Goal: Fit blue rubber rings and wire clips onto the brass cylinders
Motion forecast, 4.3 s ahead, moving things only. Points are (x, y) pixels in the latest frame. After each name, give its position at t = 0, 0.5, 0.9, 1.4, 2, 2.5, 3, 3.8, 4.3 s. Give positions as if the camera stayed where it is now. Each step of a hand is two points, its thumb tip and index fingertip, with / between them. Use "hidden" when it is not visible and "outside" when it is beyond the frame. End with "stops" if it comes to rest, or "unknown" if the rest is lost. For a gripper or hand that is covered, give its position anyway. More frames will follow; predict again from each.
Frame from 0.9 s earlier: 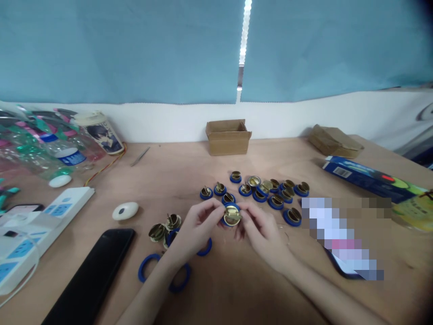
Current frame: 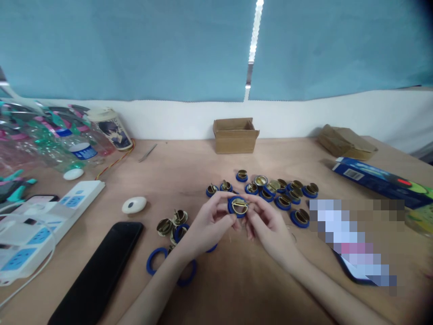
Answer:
brass cylinder with blue rubber ring: (238, 206) (242, 206) (243, 204) (241, 201) (239, 205) (237, 207) (221, 195) (228, 199) (229, 200)
left hand: (240, 217)/(239, 200) (239, 207)/(244, 198) (241, 209)/(243, 198) (239, 207)/(242, 191) (232, 198)/(235, 196) (246, 219)/(243, 201) (232, 203)/(217, 190) (239, 208)/(223, 196) (241, 209)/(225, 198)
right hand: (244, 207)/(238, 200) (249, 206)/(242, 198) (249, 200)/(243, 197) (247, 200)/(246, 209) (247, 202)/(250, 209) (245, 204)/(248, 201) (244, 202)/(246, 208) (271, 229)/(271, 222) (269, 230)/(270, 225)

